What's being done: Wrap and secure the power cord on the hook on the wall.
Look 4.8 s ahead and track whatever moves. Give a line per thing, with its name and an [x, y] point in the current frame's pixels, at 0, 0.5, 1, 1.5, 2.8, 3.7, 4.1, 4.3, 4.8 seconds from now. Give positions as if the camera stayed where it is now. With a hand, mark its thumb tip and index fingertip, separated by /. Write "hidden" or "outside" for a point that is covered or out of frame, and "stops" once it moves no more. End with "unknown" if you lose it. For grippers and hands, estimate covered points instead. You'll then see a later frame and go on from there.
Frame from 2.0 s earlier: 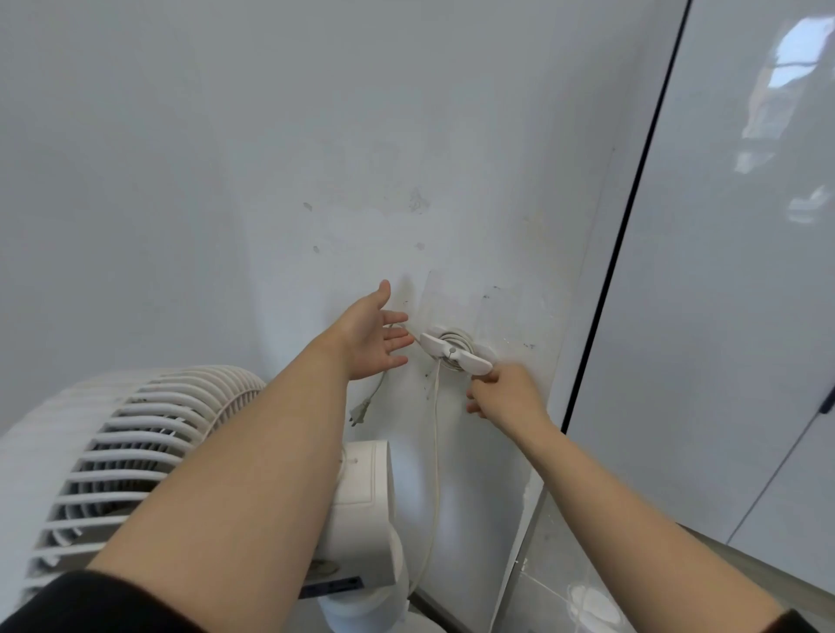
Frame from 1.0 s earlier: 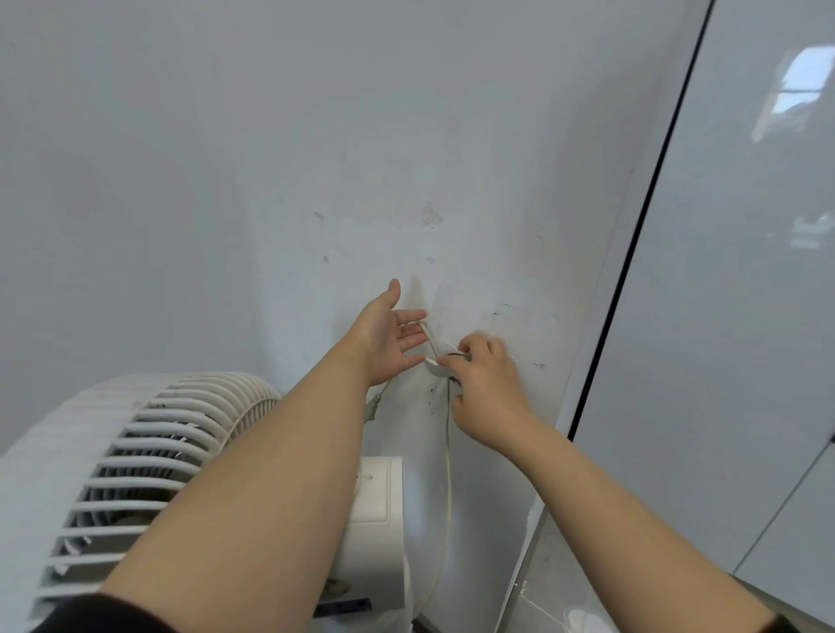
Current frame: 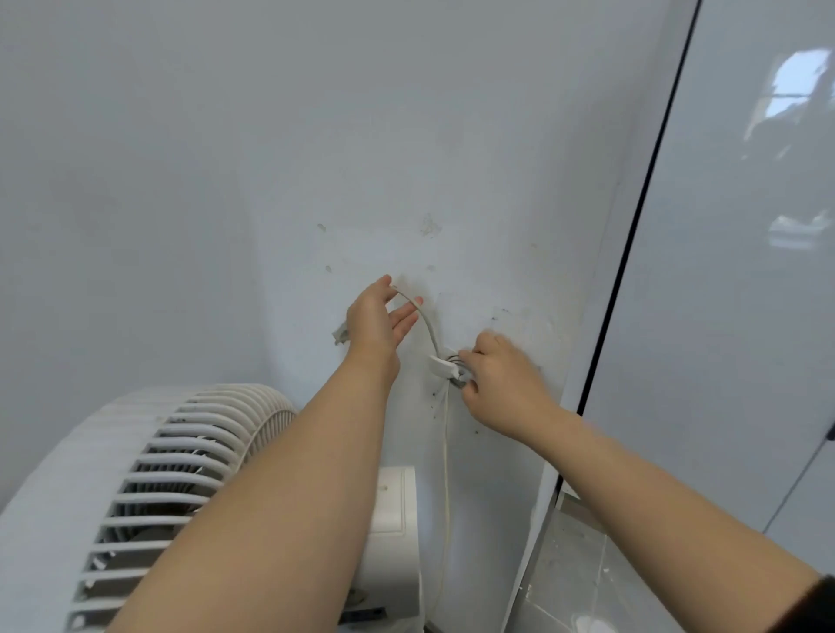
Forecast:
white power cord with plug: [433, 339] [429, 320] [455, 334] [467, 355] [467, 354] [467, 361] stops
left hand: [391, 289]/[394, 280] [391, 283]/[407, 273] [403, 309]/[405, 285] [398, 351]/[407, 353] [425, 383]/[447, 344] [433, 382]/[462, 347] [433, 386]/[457, 349] [436, 388]/[458, 347] [427, 379]/[458, 352]
right hand: [471, 376]/[472, 379] [432, 332]/[430, 337] [464, 304]/[460, 307] [479, 317]/[469, 322] [519, 374]/[498, 348] [534, 399]/[522, 383] [563, 427]/[544, 404] [548, 439]/[539, 416] [507, 418]/[501, 423]

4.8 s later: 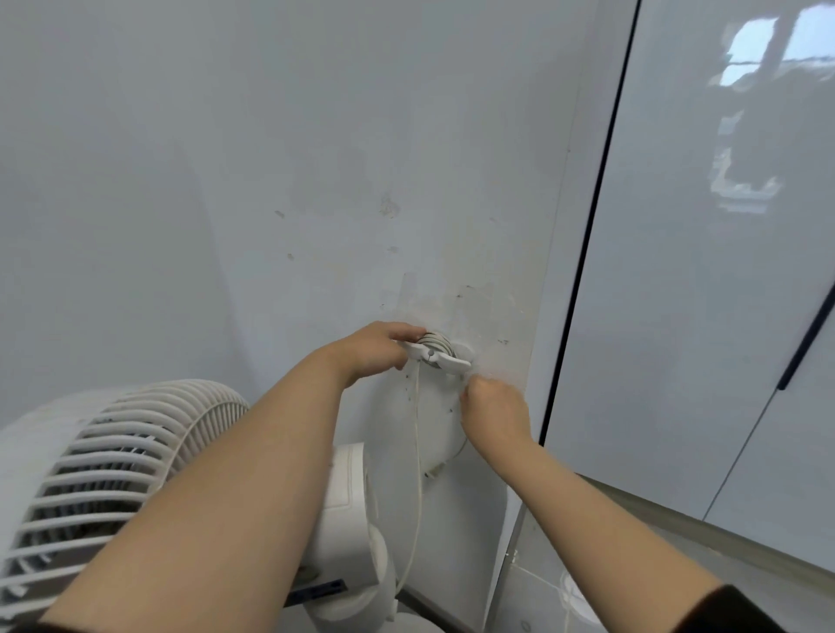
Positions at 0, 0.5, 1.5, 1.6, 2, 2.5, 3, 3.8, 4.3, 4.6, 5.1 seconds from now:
white power cord with plug: [438, 343] [430, 351] [424, 353] [421, 355] [417, 360] [418, 365] [402, 333] [402, 334] [401, 317] [403, 306] [434, 334]
left hand: [396, 361]/[426, 331] [369, 354]/[372, 361] [372, 349]/[369, 352] [374, 344]/[369, 346] [381, 338]/[368, 344] [388, 324]/[378, 333] [367, 290]/[382, 284] [369, 280]/[376, 249] [370, 277]/[392, 251] [356, 274]/[370, 286] [398, 322]/[412, 325]
right hand: [478, 392]/[473, 398] [435, 389]/[425, 395] [436, 381]/[430, 379] [447, 388]/[439, 395] [444, 356]/[437, 338] [435, 361]/[408, 340] [436, 366]/[414, 350] [448, 356]/[420, 342] [397, 322]/[412, 325] [414, 314]/[422, 335] [466, 304]/[475, 303]

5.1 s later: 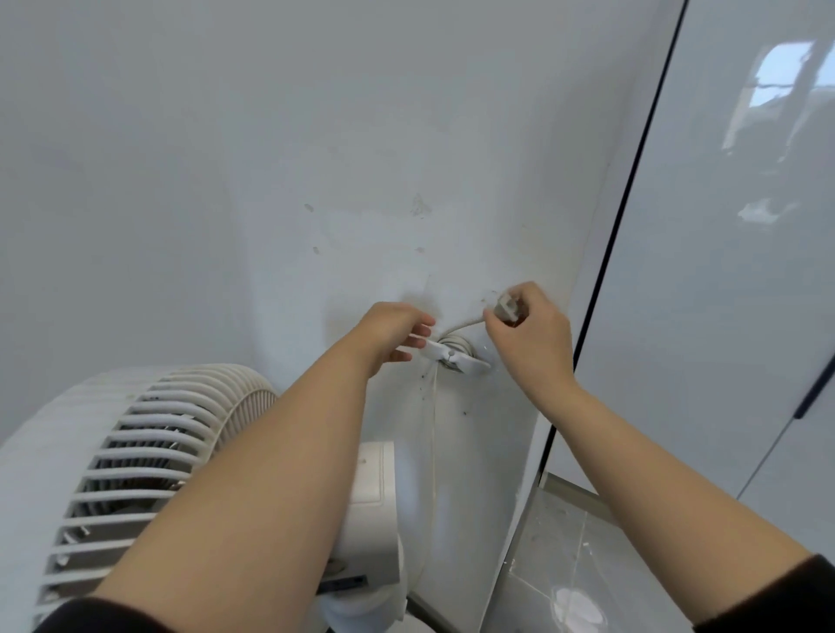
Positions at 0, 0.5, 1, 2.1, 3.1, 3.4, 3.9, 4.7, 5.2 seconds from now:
left hand: [421, 322]/[435, 326] [429, 346]/[443, 332] [427, 356]/[446, 338] [415, 373]/[445, 338] [442, 346]/[442, 344] [442, 355]/[437, 346] [448, 357]/[435, 346] [447, 352]/[430, 342] [437, 343]/[429, 342]
right hand: [491, 309]/[501, 309] [516, 403]/[513, 393] [481, 384]/[488, 400] [469, 358]/[453, 376] [431, 372]/[429, 384] [434, 377]/[426, 388] [433, 374]/[429, 384] [446, 371]/[444, 381] [441, 371]/[436, 386]

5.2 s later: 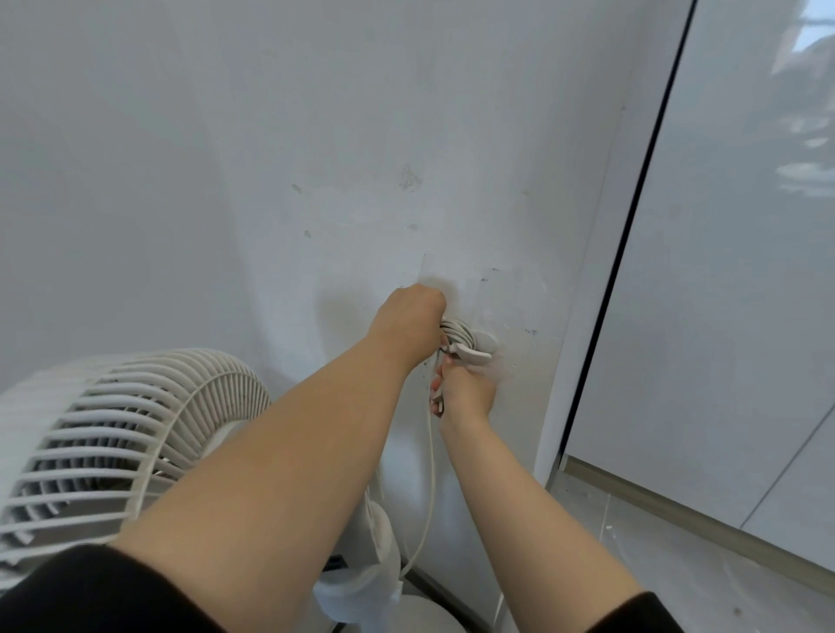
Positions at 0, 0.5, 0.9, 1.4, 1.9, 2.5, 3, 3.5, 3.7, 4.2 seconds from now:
white power cord with plug: [457, 334] [462, 336] [459, 335] [455, 333] [478, 353] [484, 338] [448, 331] [450, 330] [445, 328] [453, 332]
left hand: [436, 328]/[428, 327] [427, 323]/[432, 325] [430, 326]/[431, 325] [427, 331]/[436, 324] [456, 341]/[480, 334] [440, 338]/[472, 341] [423, 333]/[430, 328] [431, 337]/[431, 334] [430, 338]/[428, 339] [411, 341]/[411, 325]
right hand: [443, 357]/[437, 374] [451, 359]/[443, 386] [432, 361]/[428, 373] [462, 372]/[456, 381] [486, 370]/[496, 368] [512, 344]/[503, 333] [459, 310]/[456, 290] [469, 321]/[462, 318] [459, 327]/[456, 331] [496, 331]/[482, 307]

